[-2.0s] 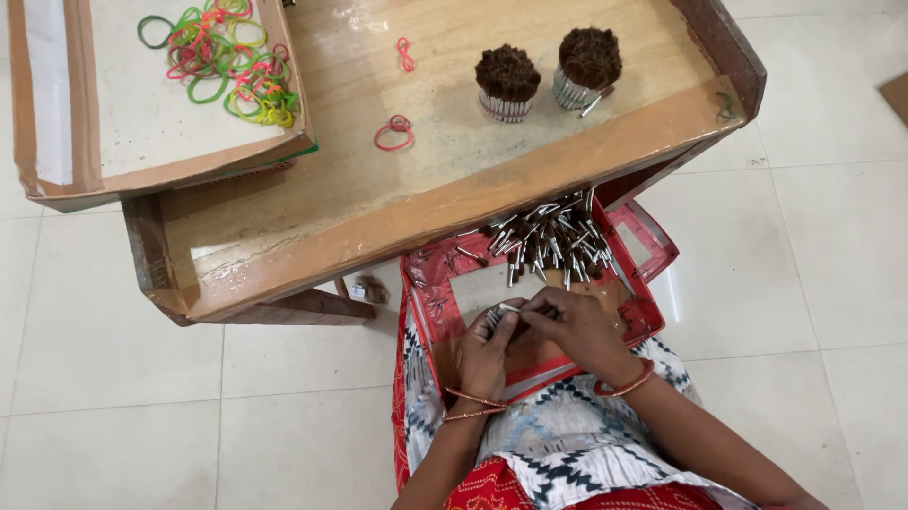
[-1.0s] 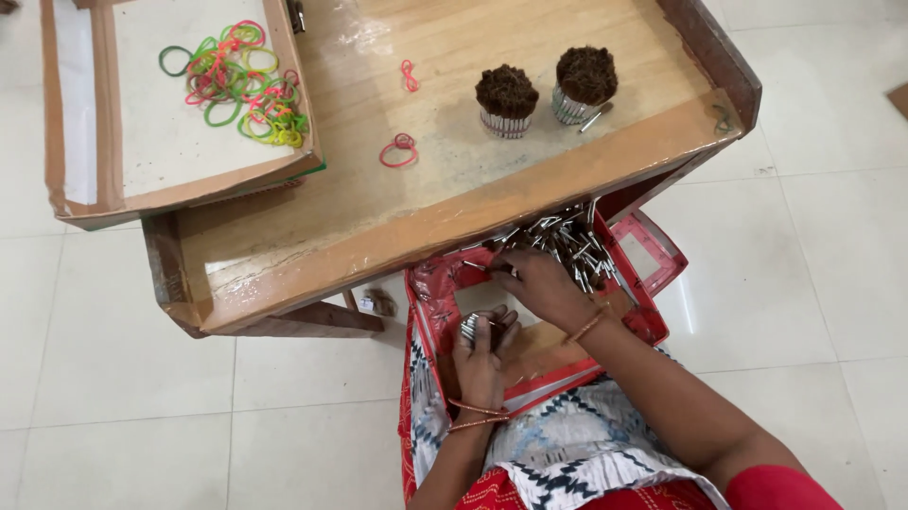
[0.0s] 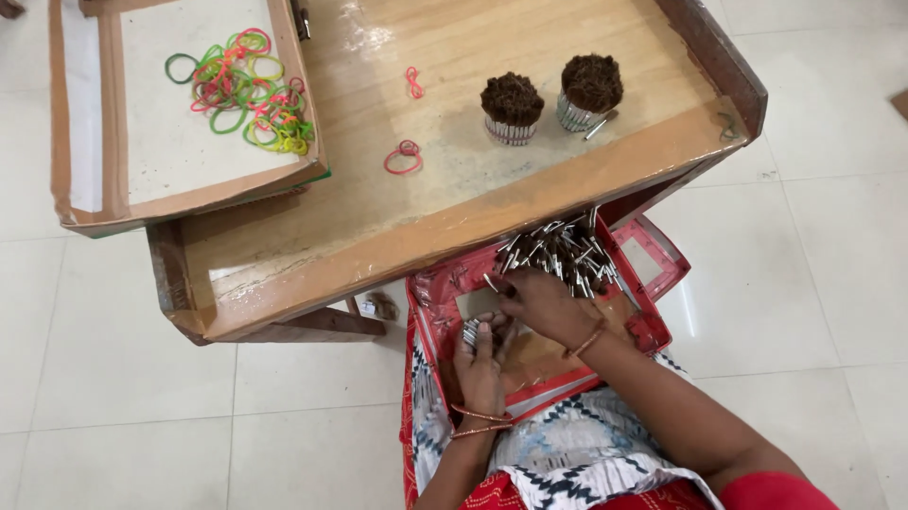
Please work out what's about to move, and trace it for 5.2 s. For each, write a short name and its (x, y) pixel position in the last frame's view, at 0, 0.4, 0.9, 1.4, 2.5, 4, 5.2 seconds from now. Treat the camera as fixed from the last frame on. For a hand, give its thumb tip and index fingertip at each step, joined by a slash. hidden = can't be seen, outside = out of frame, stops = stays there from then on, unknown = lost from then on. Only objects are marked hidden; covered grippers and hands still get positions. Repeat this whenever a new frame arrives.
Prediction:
bunch of metal-ferrule brush heads: (478, 334) (480, 333) (485, 335) (489, 334) (511, 349) (492, 336) (486, 339)
left hand: (482, 327)/(490, 316) (484, 326)/(498, 320) (492, 328)/(506, 323) (500, 328)/(507, 320) (528, 343)/(532, 335) (498, 328)/(513, 323) (495, 330)/(505, 326)
right hand: (502, 305)/(501, 287) (515, 270)/(506, 256) (537, 313)/(535, 299) (541, 310)/(538, 302) (525, 334)/(526, 326) (522, 309)/(525, 295) (580, 335)/(580, 318)

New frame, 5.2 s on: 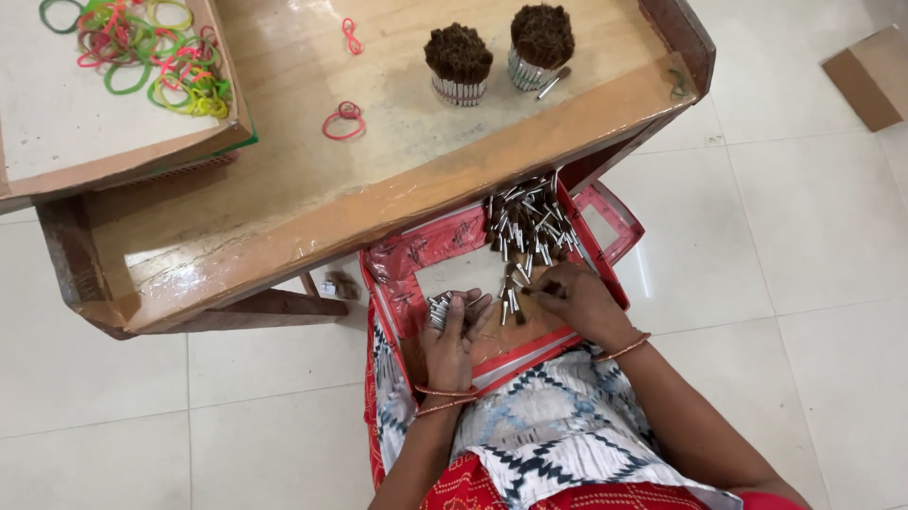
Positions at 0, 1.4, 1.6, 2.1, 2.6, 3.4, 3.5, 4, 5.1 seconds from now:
bunch of metal-ferrule brush heads: (447, 310) (451, 307) (451, 306) (473, 314) (466, 310) (470, 313) (461, 311) (462, 313) (431, 309)
left hand: (455, 301)/(466, 296) (460, 299)/(472, 292) (463, 300)/(473, 294) (484, 306)/(494, 302) (483, 305)/(486, 299) (487, 307)/(491, 299) (475, 303)/(482, 297) (475, 304)/(481, 298) (443, 298)/(451, 291)
right hand: (542, 301)/(541, 284) (521, 310)/(532, 299) (530, 308)/(537, 297) (520, 320)/(517, 300) (514, 342)/(501, 326) (519, 311)/(522, 298) (505, 310)/(504, 297) (499, 314)/(502, 302) (502, 294)/(490, 288)

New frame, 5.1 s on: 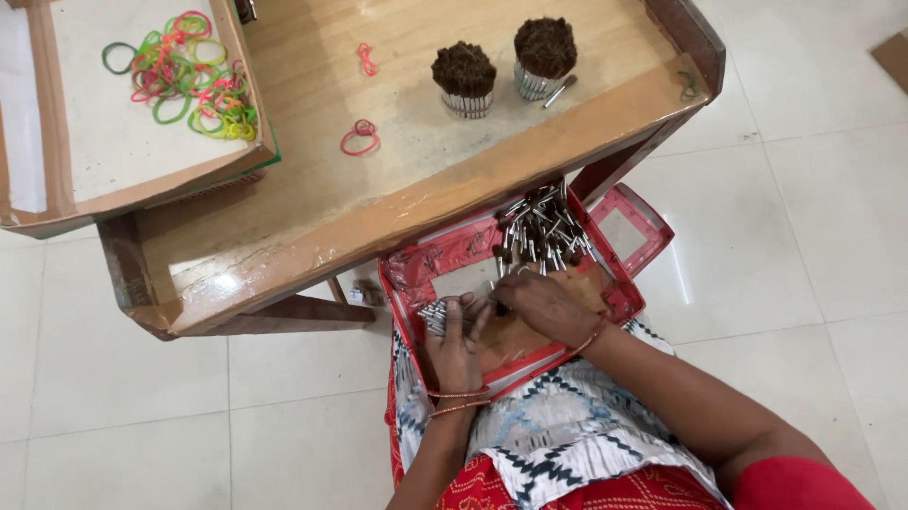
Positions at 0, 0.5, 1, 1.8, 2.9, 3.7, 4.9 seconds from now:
bunch of metal-ferrule brush heads: (443, 316) (451, 336) (472, 337) (459, 338) (450, 331) (448, 326) (442, 329)
left hand: (453, 306)/(462, 298) (462, 327)/(471, 321) (490, 343)/(492, 332) (473, 324)/(481, 322) (456, 312)/(465, 306) stops
right hand: (512, 301)/(500, 295) (512, 316)/(511, 307) (478, 351)/(474, 316) (503, 307)/(508, 300) (516, 316)/(513, 305) (536, 308)/(530, 303) (504, 315)/(502, 308)

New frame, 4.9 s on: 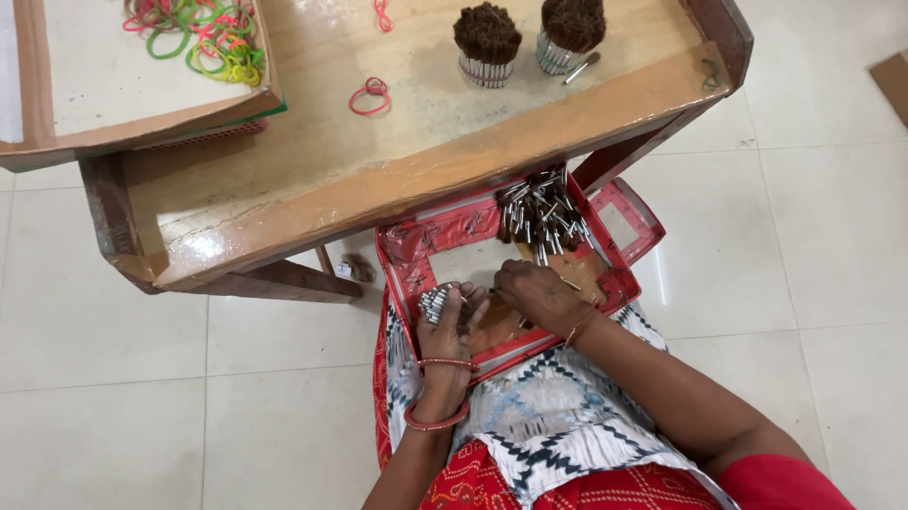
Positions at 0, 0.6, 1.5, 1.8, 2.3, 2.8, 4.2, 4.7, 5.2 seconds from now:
bunch of metal-ferrule brush heads: (441, 305) (450, 304) (458, 306) (452, 305) (466, 311) (475, 310) (464, 304) (454, 303) (448, 310)
left hand: (454, 292)/(463, 286) (464, 295)/(474, 293) (475, 298)/(477, 291) (467, 293)/(473, 290) (484, 304)/(491, 301) (491, 303)/(498, 301) (487, 301)/(489, 291) (473, 297)/(480, 291) (469, 297)/(476, 295)
right hand: (503, 295)/(501, 288) (525, 303)/(528, 295) (497, 291)/(497, 283) (516, 304)/(511, 292) (541, 295)/(534, 283) (512, 332)/(500, 317) (485, 286)/(481, 280) (511, 280)/(506, 271) (517, 259)/(514, 249)

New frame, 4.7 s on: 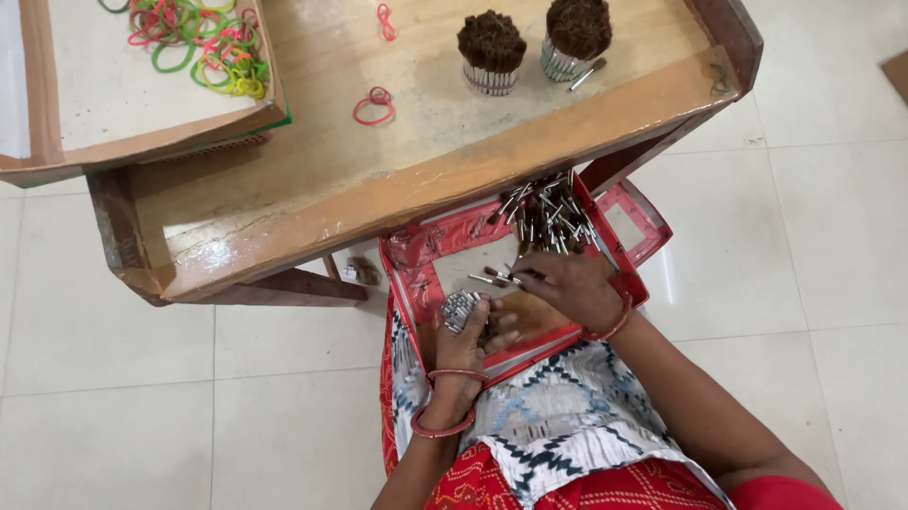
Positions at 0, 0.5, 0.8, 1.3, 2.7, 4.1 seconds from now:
right hand: (521, 289)/(515, 280) (526, 267)/(523, 257) (505, 312)/(502, 297) (505, 314)/(509, 304) (516, 225)/(509, 213) (516, 302)/(511, 288)

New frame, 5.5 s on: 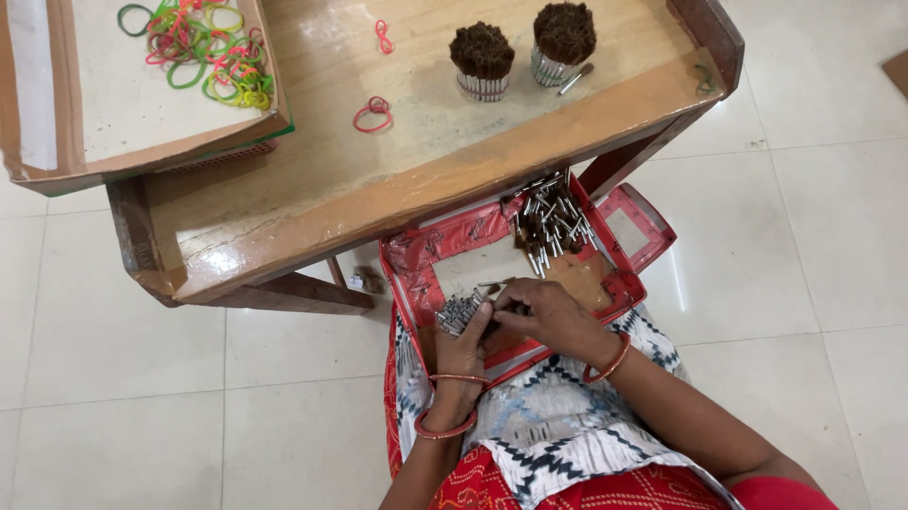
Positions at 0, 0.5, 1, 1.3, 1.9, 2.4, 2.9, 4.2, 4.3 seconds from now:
bunch of metal-ferrule brush heads: (463, 313) (448, 317) (441, 324) (442, 315) (454, 314) (460, 315) (457, 314) (475, 339) (485, 329)
left hand: (485, 307)/(478, 293) (468, 306)/(473, 300) (457, 309)/(460, 303) (459, 304)/(463, 301) (472, 301)/(478, 299) (481, 304)/(486, 303) (481, 305)/(487, 300) (507, 336)/(505, 312) (506, 331)/(507, 317)
right hand: (498, 318)/(498, 304) (505, 291)/(501, 278) (487, 289)/(476, 272) (480, 291)/(481, 280) (510, 285)/(508, 275) (526, 260)/(528, 249) (518, 289)/(515, 281) (482, 367)/(454, 314) (488, 327)/(470, 288)

